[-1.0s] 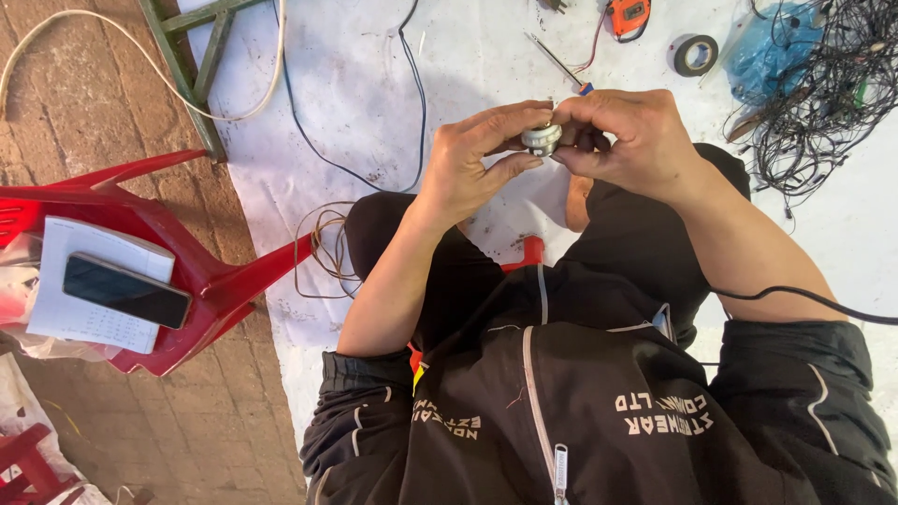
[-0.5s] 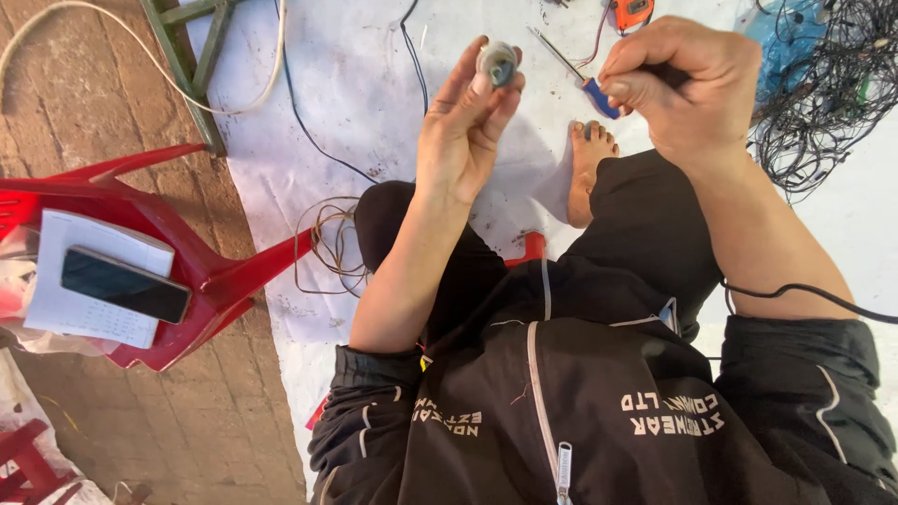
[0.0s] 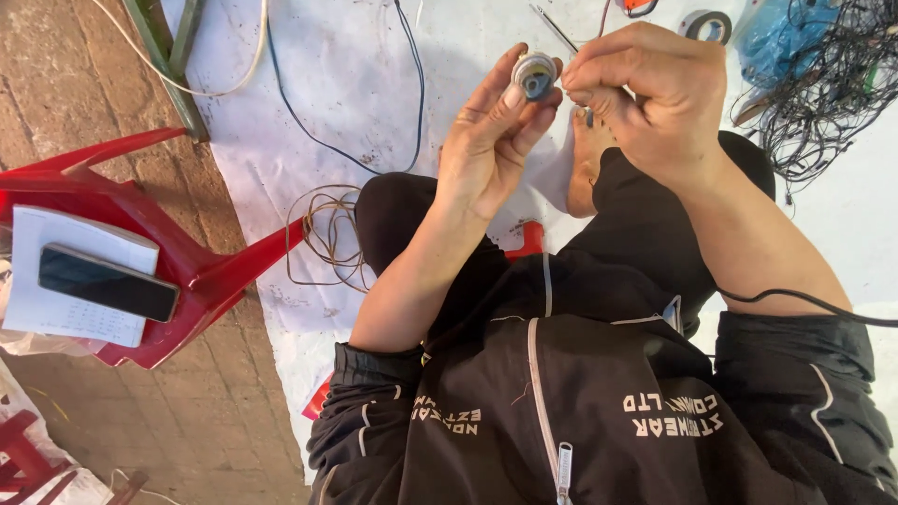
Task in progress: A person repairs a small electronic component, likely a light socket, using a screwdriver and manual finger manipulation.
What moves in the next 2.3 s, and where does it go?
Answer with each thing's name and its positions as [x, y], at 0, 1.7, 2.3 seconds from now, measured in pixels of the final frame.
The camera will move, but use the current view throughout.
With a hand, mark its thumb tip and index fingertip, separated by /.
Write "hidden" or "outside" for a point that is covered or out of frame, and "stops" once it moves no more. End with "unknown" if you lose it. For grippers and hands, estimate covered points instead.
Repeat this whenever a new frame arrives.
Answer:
small round white socket component: [533, 76] [536, 119] [545, 156]
left hand: [512, 95]/[519, 49] [522, 127]/[528, 106] [534, 159]/[536, 143]
right hand: [564, 87]/[569, 85] [663, 52]/[673, 36] [629, 129]/[648, 100]

